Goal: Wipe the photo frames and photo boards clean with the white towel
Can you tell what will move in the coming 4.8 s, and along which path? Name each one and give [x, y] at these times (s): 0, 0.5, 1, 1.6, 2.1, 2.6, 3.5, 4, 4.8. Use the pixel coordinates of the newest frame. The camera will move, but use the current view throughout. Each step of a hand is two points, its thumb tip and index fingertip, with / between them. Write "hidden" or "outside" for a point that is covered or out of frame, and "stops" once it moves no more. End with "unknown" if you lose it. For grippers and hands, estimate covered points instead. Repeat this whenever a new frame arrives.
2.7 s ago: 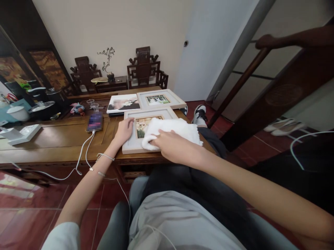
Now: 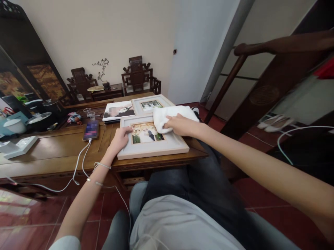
white towel: [173, 117] [170, 113] [185, 141] [182, 136] [171, 113] [171, 130] [165, 134] [157, 113] [155, 111]
right hand: [177, 125]/[166, 131] [173, 122]/[162, 125] [191, 149]/[176, 156] [179, 147]/[171, 154] [170, 120]/[161, 121] [171, 139]/[165, 146] [169, 144]/[154, 146] [158, 124]/[146, 122] [154, 124]/[143, 121]

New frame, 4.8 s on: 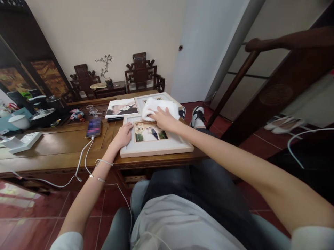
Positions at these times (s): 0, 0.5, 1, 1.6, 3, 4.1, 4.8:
white towel: [159, 109] [153, 111] [147, 112] [168, 135] [171, 136] [169, 107] [174, 109]
left hand: [129, 130]/[135, 126] [129, 131]/[134, 126] [130, 127]/[132, 118] [131, 129]/[134, 124] [126, 131]/[135, 124] stops

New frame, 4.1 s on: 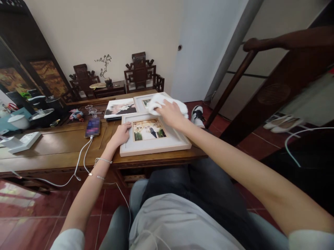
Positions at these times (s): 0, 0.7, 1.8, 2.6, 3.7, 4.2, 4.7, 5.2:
white towel: [167, 106] [173, 108] [186, 134] [193, 138] [166, 129] [165, 121] [163, 119] [167, 131]
right hand: [163, 113]/[154, 113] [168, 115]/[163, 117] [201, 143]/[179, 148] [204, 150]/[181, 151] [166, 140]/[151, 137] [164, 131]/[153, 133] [169, 131]/[151, 130] [172, 140]/[157, 146]

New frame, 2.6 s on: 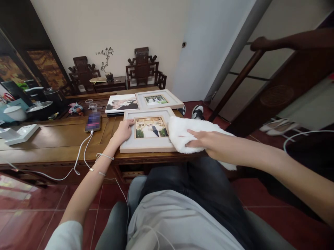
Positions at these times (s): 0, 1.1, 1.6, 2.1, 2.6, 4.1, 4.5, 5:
white towel: [197, 135] [170, 125] [169, 118] [167, 116] [172, 127] [155, 112] [157, 136] [148, 114]
left hand: [128, 127]/[137, 123] [131, 124]/[137, 121] [130, 125]/[137, 122] [129, 125]/[138, 121] [130, 125]/[138, 120] [133, 125]/[139, 121] [132, 125]/[138, 121] [134, 118]/[134, 113]
right hand: [208, 147]/[184, 148] [170, 137]/[154, 134] [168, 127]/[156, 129] [173, 128]/[154, 127] [176, 137]/[160, 143] [155, 124]/[141, 124] [164, 144]/[148, 151] [141, 126]/[134, 127]

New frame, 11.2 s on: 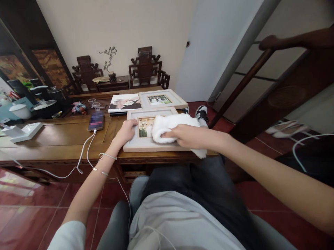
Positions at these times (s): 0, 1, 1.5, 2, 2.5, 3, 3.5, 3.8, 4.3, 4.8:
white towel: [175, 129] [165, 112] [158, 111] [152, 111] [151, 138] [158, 139] [154, 121] [150, 102] [161, 108] [191, 126]
left hand: [131, 128]/[141, 124] [131, 126]/[140, 123] [131, 127]/[140, 123] [138, 119]/[139, 112] [131, 114]/[137, 115] [135, 117]/[139, 117] [135, 117]/[137, 114] [137, 124]/[141, 120] [131, 129]/[143, 127] [131, 129]/[143, 126]
right hand: [180, 138]/[160, 141] [165, 125]/[148, 121] unknown

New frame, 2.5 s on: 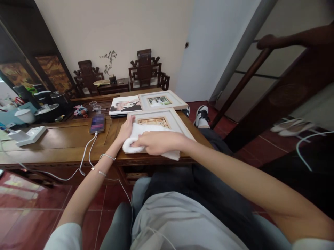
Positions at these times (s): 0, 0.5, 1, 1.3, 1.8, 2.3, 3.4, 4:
white towel: [150, 139] [157, 139] [153, 122] [149, 104] [160, 109] [190, 126] [180, 112] [194, 132]
left hand: [131, 116]/[137, 117] [135, 118]/[139, 118] [134, 119]/[137, 116] [137, 126]/[141, 122] [131, 131]/[143, 128] [131, 130]/[143, 127] [131, 127]/[139, 121] [131, 128]/[139, 121]
right hand: [146, 149]/[138, 154] [158, 153]/[144, 159] [148, 132]/[138, 135] [144, 115]/[134, 111] [157, 119]/[151, 120] [196, 128]/[185, 133] [180, 120]/[167, 122] [204, 132]/[186, 139]

